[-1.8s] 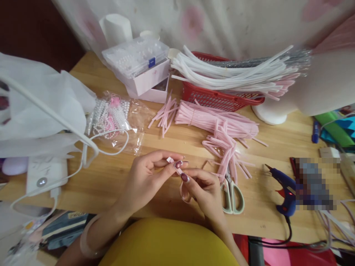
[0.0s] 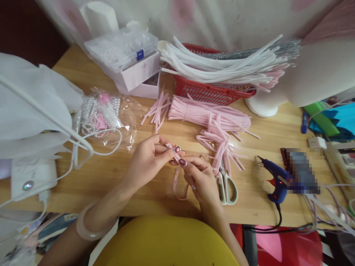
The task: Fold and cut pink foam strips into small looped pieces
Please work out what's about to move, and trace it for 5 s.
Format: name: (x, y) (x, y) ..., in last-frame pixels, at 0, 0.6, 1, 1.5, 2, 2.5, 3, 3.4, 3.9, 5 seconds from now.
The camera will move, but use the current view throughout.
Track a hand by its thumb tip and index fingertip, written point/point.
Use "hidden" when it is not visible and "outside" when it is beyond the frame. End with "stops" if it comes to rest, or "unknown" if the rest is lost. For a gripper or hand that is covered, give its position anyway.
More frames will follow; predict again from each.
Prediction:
short pink strip: (176, 156) (176, 155) (175, 158) (179, 159) (181, 169) (185, 166) (177, 154) (174, 157) (175, 160) (174, 163)
left hand: (183, 148)/(172, 148) (167, 148)/(172, 146) (167, 151)/(168, 150) (169, 157)/(167, 164) (173, 160)/(175, 173) (188, 171)/(183, 174) (178, 160)/(174, 159) (179, 161)/(179, 156) (176, 162)/(178, 162) (174, 157)/(172, 162)
right hand: (181, 161)/(176, 160) (180, 161)/(175, 159) (179, 165)/(174, 160) (185, 165)/(179, 160) (189, 169)/(185, 158) (188, 168)/(183, 160) (182, 167)/(176, 161) (180, 170)/(173, 161) (180, 170)/(173, 169) (183, 171)/(172, 166)

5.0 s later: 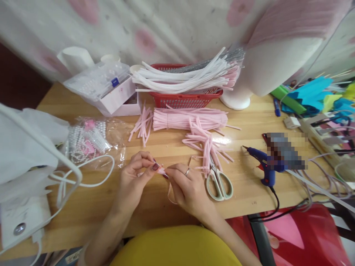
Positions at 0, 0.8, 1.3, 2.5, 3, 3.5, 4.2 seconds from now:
pale green scissors: (216, 178) (216, 178) (216, 178) (215, 177) (321, 206) (187, 187) (187, 185)
pink measuring tape: (171, 199) (169, 205) (166, 204) stops
short pink strip: (161, 171) (165, 143) (181, 114) (163, 155) (165, 155) (173, 163) (176, 168)
left hand: (158, 165)/(158, 170) (154, 142)/(154, 147) (194, 116)/(192, 122) (160, 161)/(156, 158) (162, 162)/(163, 155) (170, 166)/(170, 165) (174, 169)/(175, 169)
right hand: (171, 176)/(160, 174) (168, 187)/(171, 172) (113, 265)/(126, 216) (220, 185)/(222, 185) (303, 214)/(307, 203) (177, 208)/(179, 182) (177, 198)/(176, 171)

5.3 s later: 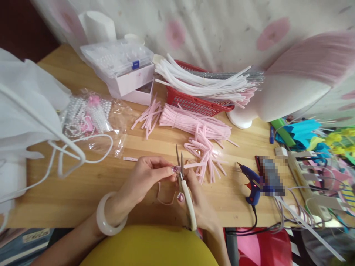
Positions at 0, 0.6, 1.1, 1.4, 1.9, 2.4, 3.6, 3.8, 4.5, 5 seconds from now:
pale green scissors: hidden (184, 189) (198, 192) (177, 196) (181, 195) stops
pink measuring tape: (165, 203) (165, 203) (165, 203) (165, 203) (165, 203) (165, 203) (156, 178) (153, 177) (163, 187) (162, 188)
short pink strip: (178, 169) (178, 170) (155, 151) (153, 150) (145, 154) (131, 149) (131, 144) stops
short pink strip: hidden hidden (191, 180) (191, 180) (191, 180) (191, 180) (200, 175) (205, 174) (203, 175) (208, 174)
left hand: (176, 170)/(177, 171) (177, 172)/(178, 171) (155, 155)/(155, 152) (151, 154)/(152, 150) (142, 152)/(141, 150) (135, 152)/(135, 146) (119, 150)/(111, 149) (99, 144)/(84, 145) (162, 173)/(160, 173) (158, 161)/(156, 158)

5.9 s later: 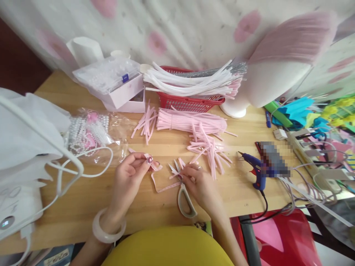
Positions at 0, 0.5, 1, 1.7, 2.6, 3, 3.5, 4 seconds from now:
short pink strip: (182, 164) (173, 159) (162, 163) (163, 161) (164, 162) (162, 163) (161, 165) (162, 166)
left hand: (151, 158)/(147, 159) (155, 159)/(151, 160) (160, 161)/(160, 159) (165, 164)/(165, 163) (157, 158)/(157, 159) (155, 157)/(155, 158) (157, 161)/(156, 160) (157, 162)/(157, 161)
right hand: (183, 175)/(179, 180) (179, 161)/(177, 164) (171, 166)/(169, 170) (171, 167)/(172, 170) (174, 166)/(174, 175) (172, 161)/(165, 168) (169, 168)/(167, 175) (171, 168)/(167, 174)

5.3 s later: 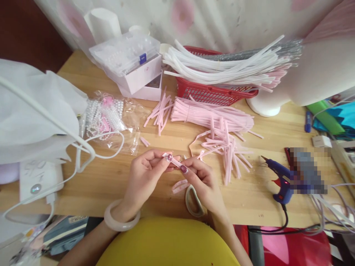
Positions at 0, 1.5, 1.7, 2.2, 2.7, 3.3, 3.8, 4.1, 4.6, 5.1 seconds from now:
short pink strip: (176, 163) (177, 164) (177, 164) (179, 160) (181, 161) (180, 160) (177, 158) (176, 158) (171, 170) (172, 166)
left hand: (172, 155)/(169, 158) (173, 156)/(173, 157) (173, 156)/(174, 157) (167, 157)/(172, 153) (169, 159)/(178, 155) (166, 159)/(176, 153) (165, 158)/(173, 148) (159, 155)/(170, 150) (162, 166)/(170, 160) (164, 166)/(167, 163)
right hand: (182, 167)/(175, 171) (184, 168)/(183, 178) (184, 168)/(183, 178) (186, 169)/(182, 174) (186, 171)/(182, 173) (186, 171)/(180, 171) (185, 170)/(179, 171) (184, 170)/(178, 171) (180, 177)/(172, 178) (183, 175)/(175, 174)

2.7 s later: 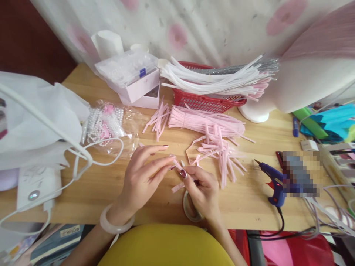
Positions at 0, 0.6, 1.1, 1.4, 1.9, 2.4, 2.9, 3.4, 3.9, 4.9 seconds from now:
pink measuring tape: (177, 188) (177, 189) (176, 188) (176, 188) (175, 191) (177, 190) (179, 189) (178, 190) (179, 190) (187, 187)
short pink strip: (177, 165) (176, 163) (173, 162) (173, 162) (168, 174) (170, 170) (174, 169) (176, 176) (177, 174) (168, 159)
left hand: (167, 163)/(174, 159) (164, 163)/(172, 157) (162, 162)/(170, 153) (157, 159)/(167, 154) (159, 170)/(167, 165) (161, 170)/(164, 167) (162, 172)/(161, 178) (176, 184)/(170, 190) (180, 183)/(175, 190) (170, 167)/(164, 176)
right hand: (183, 174)/(178, 176) (183, 174)/(177, 174) (182, 173)/(176, 174) (181, 173)/(175, 174) (177, 180)/(169, 182) (180, 178)/(172, 178) (183, 175)/(177, 176) (183, 175)/(177, 176) (182, 174)/(177, 174) (200, 164)/(198, 157)

